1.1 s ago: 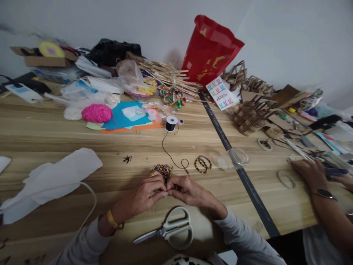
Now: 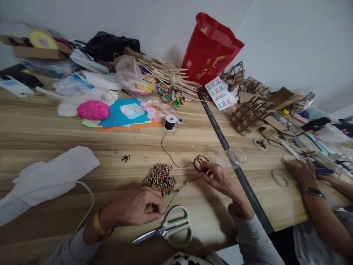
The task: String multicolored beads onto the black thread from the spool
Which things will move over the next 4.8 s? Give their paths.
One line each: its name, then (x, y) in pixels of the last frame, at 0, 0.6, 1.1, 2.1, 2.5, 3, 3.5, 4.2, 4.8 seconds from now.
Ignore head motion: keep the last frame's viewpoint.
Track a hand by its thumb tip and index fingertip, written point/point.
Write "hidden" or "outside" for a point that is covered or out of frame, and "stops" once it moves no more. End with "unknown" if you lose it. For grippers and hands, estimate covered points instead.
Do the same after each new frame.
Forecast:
black thread with strung beads: (189, 177) (196, 175) (198, 180) (197, 175) stops
scissors with pale handles: (164, 230) (164, 230) (164, 232) (156, 243) stops
right hand: (202, 174)/(201, 174) (174, 205)/(171, 197) (176, 233)/(170, 229) (163, 200)/(162, 200) (163, 199)/(162, 198) (162, 200)/(160, 198) (164, 197)/(161, 195) (164, 195)/(161, 193) (166, 191)/(164, 190)

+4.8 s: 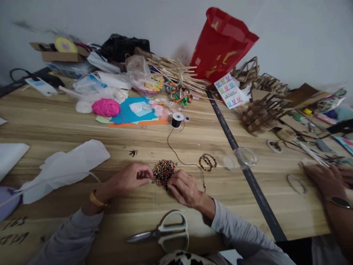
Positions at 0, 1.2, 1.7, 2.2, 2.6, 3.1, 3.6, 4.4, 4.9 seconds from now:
left hand: (152, 179)/(151, 180) (152, 180)/(152, 182) (148, 183)/(149, 188) (149, 183)/(150, 187) (158, 181)/(158, 183) (162, 187)/(161, 185) stops

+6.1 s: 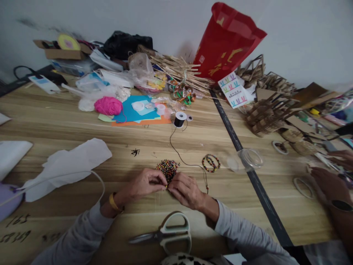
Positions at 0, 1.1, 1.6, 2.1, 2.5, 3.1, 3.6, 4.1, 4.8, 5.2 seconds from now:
left hand: (165, 189)/(165, 187) (167, 188)/(164, 190) (167, 186)/(164, 189) (166, 188)/(164, 190) (164, 187)/(163, 189) (153, 184)/(153, 190) (150, 183)/(151, 189) (154, 182)/(155, 188) (159, 183)/(161, 185) (163, 188)/(163, 188)
right hand: (171, 190)/(169, 190) (169, 192)/(168, 190) (170, 207)/(171, 201) (169, 193)/(169, 192) (171, 191)/(168, 191) (172, 188)/(169, 186) stops

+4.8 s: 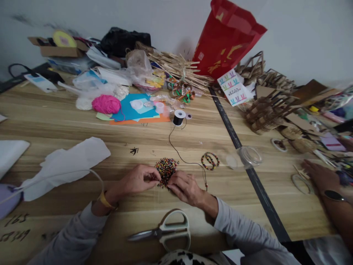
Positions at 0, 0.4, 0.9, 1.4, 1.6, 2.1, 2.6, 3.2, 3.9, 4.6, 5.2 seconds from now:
black thread with strung beads: (204, 172) (204, 171) (204, 171) (205, 171) (205, 171) (204, 172) (204, 171) (204, 171) (185, 181) (201, 167) (205, 170)
small dark bead: (160, 181) (163, 185) stops
left hand: (158, 181)/(160, 183) (161, 186)/(162, 186) stops
right hand: (169, 186)/(169, 186) (169, 187)/(169, 186) (169, 187)/(169, 186) (169, 187)/(169, 186) (169, 187)/(169, 186) (169, 187)/(169, 187) (169, 187)/(168, 187) (169, 188)/(168, 187) (180, 170)/(181, 172) (177, 183)/(180, 183) (171, 188)/(170, 188)

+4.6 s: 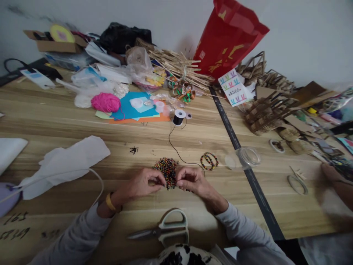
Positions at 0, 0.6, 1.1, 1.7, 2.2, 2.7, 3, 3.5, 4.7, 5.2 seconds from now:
left hand: (162, 187)/(164, 187) (162, 186)/(163, 186) (163, 185)/(164, 186) (162, 186)/(163, 186) (162, 186)/(164, 187) (163, 187)/(164, 186) (165, 186)/(165, 186) (166, 187)/(168, 188) (169, 189)/(168, 190) (172, 190)/(170, 192)
right hand: (177, 183)/(179, 183) (171, 188)/(170, 188) (170, 187)/(170, 187) (170, 188)/(169, 187) (169, 188)/(168, 188) (169, 192)/(167, 190) (169, 192)/(168, 190) (169, 193)/(169, 189) (179, 187)/(176, 182) (172, 193)/(172, 192)

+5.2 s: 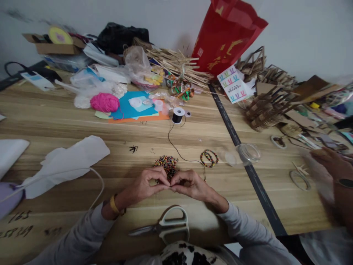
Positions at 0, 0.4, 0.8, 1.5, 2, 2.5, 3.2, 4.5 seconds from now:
left hand: (171, 187)/(170, 189) (170, 188)/(169, 191) (168, 185)/(167, 187) (153, 168)/(151, 170) (147, 169)/(149, 172) (150, 167)/(151, 170) (159, 179)/(158, 178) (163, 184)/(163, 183)

